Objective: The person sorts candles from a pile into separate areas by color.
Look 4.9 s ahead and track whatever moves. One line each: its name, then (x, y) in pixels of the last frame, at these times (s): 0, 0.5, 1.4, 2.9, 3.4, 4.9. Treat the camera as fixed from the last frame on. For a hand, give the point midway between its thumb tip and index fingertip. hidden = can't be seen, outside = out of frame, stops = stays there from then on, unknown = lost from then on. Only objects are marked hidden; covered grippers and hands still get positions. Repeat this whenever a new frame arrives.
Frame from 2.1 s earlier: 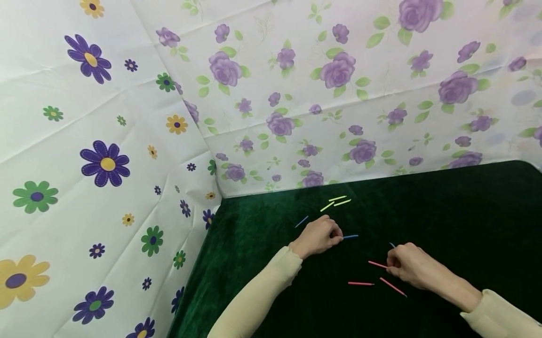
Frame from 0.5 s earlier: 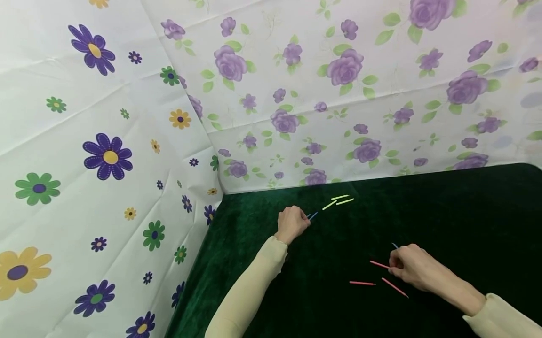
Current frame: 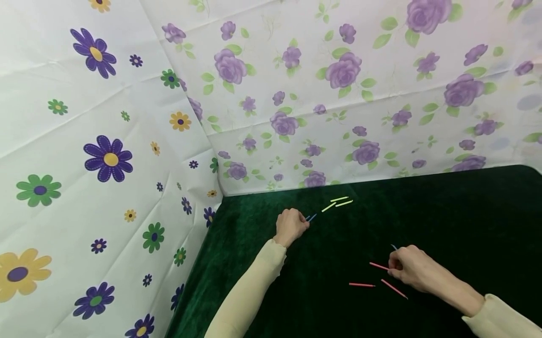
blue candle: (394, 248) (394, 248) (394, 248) hidden hidden (332, 225)
left hand: (303, 222) (311, 217) (363, 235) (388, 247) (385, 246) (320, 228)

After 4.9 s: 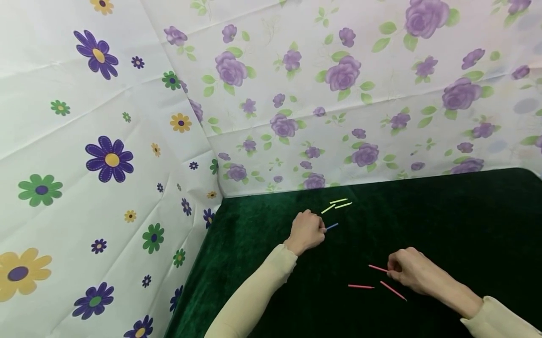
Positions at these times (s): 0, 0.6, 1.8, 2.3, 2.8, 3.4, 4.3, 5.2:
blue candle: (331, 226) (316, 222) stops
pink candle: (379, 269) (379, 267) (379, 268) (379, 267) (379, 267) (379, 267) (380, 246) (382, 212)
left hand: (319, 230) (306, 227) (331, 251) (347, 279) (349, 284) stops
right hand: (381, 272) (381, 272) (381, 272) (381, 272) (381, 273) (381, 272) (382, 251) (382, 216)

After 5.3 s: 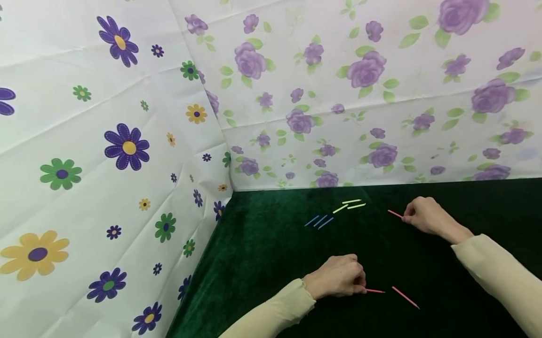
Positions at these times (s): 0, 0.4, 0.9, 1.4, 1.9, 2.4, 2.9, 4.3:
right hand: (396, 218) (395, 214) (398, 216) (401, 229) (400, 247) (404, 271) (406, 287) (403, 302)

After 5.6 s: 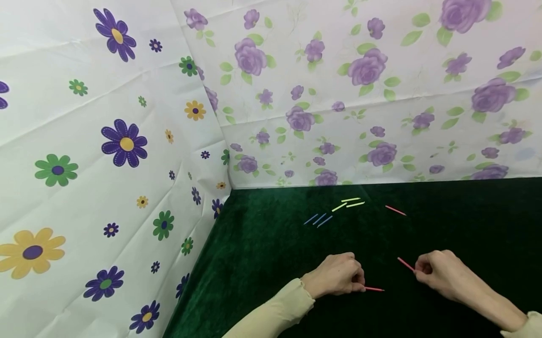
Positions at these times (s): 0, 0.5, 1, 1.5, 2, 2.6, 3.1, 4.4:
pink candle: (408, 266) (415, 234) (418, 216) stops
pink candle: (373, 289) (373, 289) (373, 289) (373, 289) (374, 291) (379, 274) (382, 246) (400, 223)
left hand: (357, 286) (357, 286) (356, 286) (357, 286) (357, 287) (363, 270) (367, 244) (385, 219)
right hand: (407, 270) (413, 239) (416, 221) (415, 215) stops

